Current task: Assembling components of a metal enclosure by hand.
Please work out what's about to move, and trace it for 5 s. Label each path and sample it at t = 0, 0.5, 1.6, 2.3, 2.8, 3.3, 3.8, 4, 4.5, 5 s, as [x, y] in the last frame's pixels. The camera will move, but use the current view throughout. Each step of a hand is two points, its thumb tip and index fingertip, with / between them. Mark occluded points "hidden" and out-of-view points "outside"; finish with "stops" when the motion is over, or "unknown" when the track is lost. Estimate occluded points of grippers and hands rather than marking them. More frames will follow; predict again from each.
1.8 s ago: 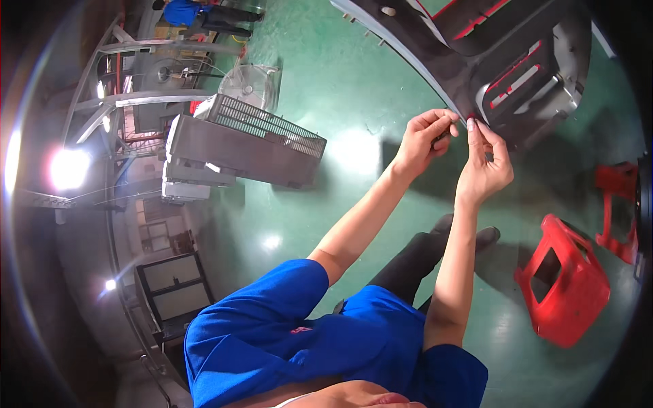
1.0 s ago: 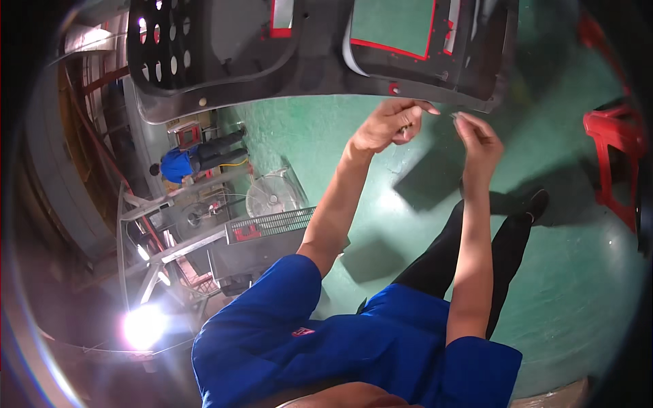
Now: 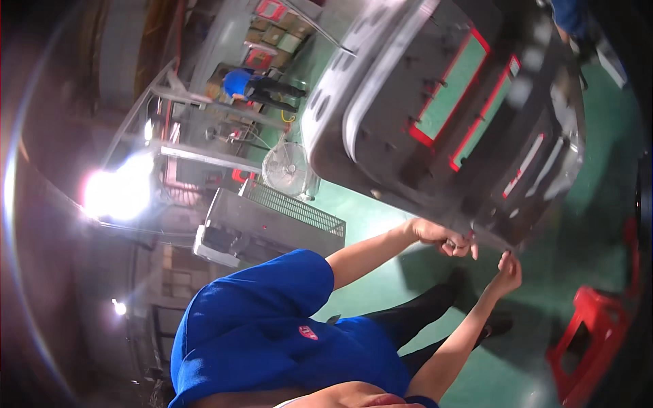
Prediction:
gray metal enclosure with red-edged openings: [454, 122] [442, 99] [467, 157] [461, 171] [459, 159] [453, 164] [457, 147] [454, 145] [455, 140] [469, 128]
left hand: [464, 248]/[473, 256] [475, 263]/[486, 268] [399, 263]/[405, 244] [401, 253]/[400, 226] [400, 255]/[401, 229] [403, 256]/[402, 231] [404, 254]/[397, 228] [400, 256]/[395, 231] [402, 260]/[395, 236] [480, 237]/[490, 226]
right hand: [508, 253]/[508, 253] [477, 271]/[487, 257] [480, 253]/[488, 244] [436, 193]/[443, 186] [430, 201]/[437, 196] [438, 199]/[443, 195] [427, 206]/[434, 201] [427, 204]/[434, 197] [427, 201]/[435, 193] [505, 254]/[509, 245]

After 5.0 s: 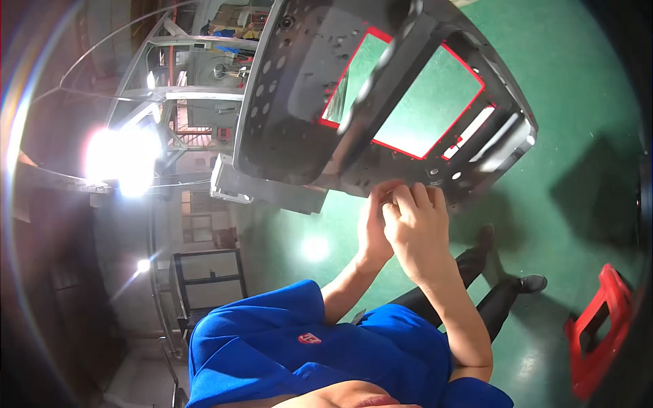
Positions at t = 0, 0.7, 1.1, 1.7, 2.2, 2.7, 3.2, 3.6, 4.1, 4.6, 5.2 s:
gray metal enclosure with red-edged openings: [383, 102] [403, 80] [405, 99] [393, 109] [397, 101] [400, 111] [389, 117] [389, 117] [374, 117] [380, 122] [409, 128]
left hand: [383, 196]/[400, 187] [478, 158]/[480, 167] [501, 181]/[510, 199] [466, 219]/[479, 218] [468, 225]/[480, 224] [467, 210]/[481, 227] [463, 224]/[485, 237] [460, 183]/[478, 183] [434, 194]/[449, 210] [450, 202]/[464, 206] [515, 189]/[518, 167]
right hand: [392, 215]/[394, 209] [492, 175]/[500, 172] [533, 180]/[531, 165] [445, 61]/[444, 53] [442, 101]/[444, 94] [437, 88]/[444, 82] [472, 228]/[468, 217] [435, 1]/outside outside outside [518, 191]/[520, 188]

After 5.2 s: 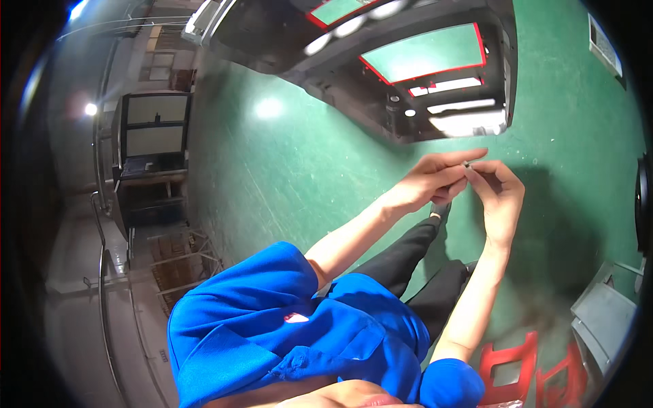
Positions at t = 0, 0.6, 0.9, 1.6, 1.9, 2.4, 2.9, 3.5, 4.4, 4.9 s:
gray metal enclosure with red-edged openings: [398, 46] [404, 58] [403, 57] [385, 38] stops
small silver screw: hidden hidden hidden hidden hidden [561, 319] [576, 358] hidden hidden hidden
left hand: [464, 168]/[481, 152] [453, 207]/[465, 204] [446, 205]/[459, 202] [459, 213]/[473, 207] [498, 256]/[507, 247] [522, 304]/[528, 310] [550, 332]/[553, 336] [594, 290]/[600, 277] [606, 278]/[600, 283] [599, 281]/[595, 286]
right hand: [467, 172]/[470, 170] [515, 70]/[520, 68] [518, 67]/[522, 66] [478, 209]/[481, 201] [489, 260]/[492, 257] [559, 324]/[563, 318] [574, 362]/[576, 362] unknown

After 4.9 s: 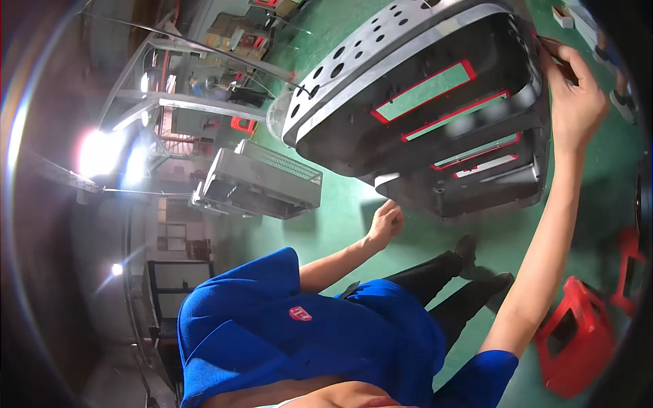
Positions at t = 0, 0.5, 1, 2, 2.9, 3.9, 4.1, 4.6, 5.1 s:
gray metal enclosure with red-edged openings: [428, 112] [421, 119] [412, 125] [401, 131] [396, 146] [377, 156] [373, 162] [358, 167] [356, 173]
left hand: [401, 208]/[393, 213] [410, 204]/[405, 210] [416, 213]/[421, 200] [375, 203]/[376, 207] [375, 208]/[377, 210] [354, 228]/[357, 229] [353, 226]/[356, 227] [356, 222]/[360, 222] [353, 219]/[357, 219]

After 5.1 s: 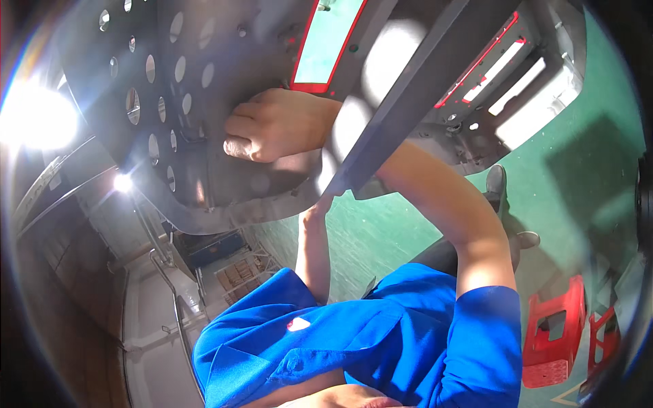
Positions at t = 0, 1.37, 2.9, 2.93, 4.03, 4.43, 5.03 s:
gray metal enclosure with red-edged openings: [337, 102] [348, 120] [343, 152] [344, 153] [354, 128] [386, 64] [366, 12]
left hand: [333, 183]/[338, 181] [336, 198]/[337, 190] [363, 212]/[368, 216] [363, 211]/[368, 217] [379, 216]/[386, 223] [424, 185]/[429, 182] [512, 253]/[514, 247]
right hand: [250, 145]/[241, 137] [487, 113]/[485, 110] [464, 133]/[461, 128] [463, 134]/[460, 129] [467, 131]/[471, 132] [545, 241]/[546, 238] [538, 341]/[537, 340]

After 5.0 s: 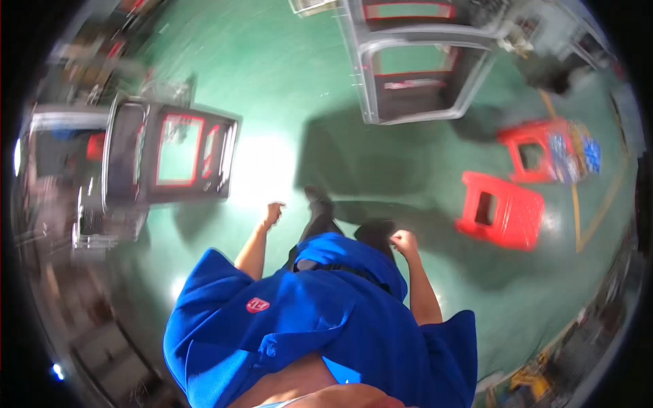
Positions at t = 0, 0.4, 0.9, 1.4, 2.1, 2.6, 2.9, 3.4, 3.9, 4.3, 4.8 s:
gray metal enclosure with red-edged openings: [171, 153] [171, 153] [171, 153] [171, 153] [171, 153] [171, 153] [171, 153] [171, 153] [171, 153] [171, 153] [165, 136]
left hand: [281, 203]/[284, 202] [372, 182]/[374, 186] [428, 151]/[425, 156] [503, 137]/[498, 141] [515, 133]/[512, 138] [493, 146]/[493, 154] [464, 171]/[461, 175] [301, 274]/[308, 275] [190, 284]/[197, 282] [155, 236]/[159, 237] [144, 190]/[146, 186]
right hand: [390, 235]/[392, 236] [457, 214]/[457, 215] [569, 191]/[566, 193] [586, 172]/[584, 172] [578, 129]/[576, 132] [533, 130]/[532, 127] [462, 171]/[464, 161] [311, 273]/[315, 265] [192, 281]/[192, 281] [159, 233]/[159, 233] [180, 156]/[181, 155]

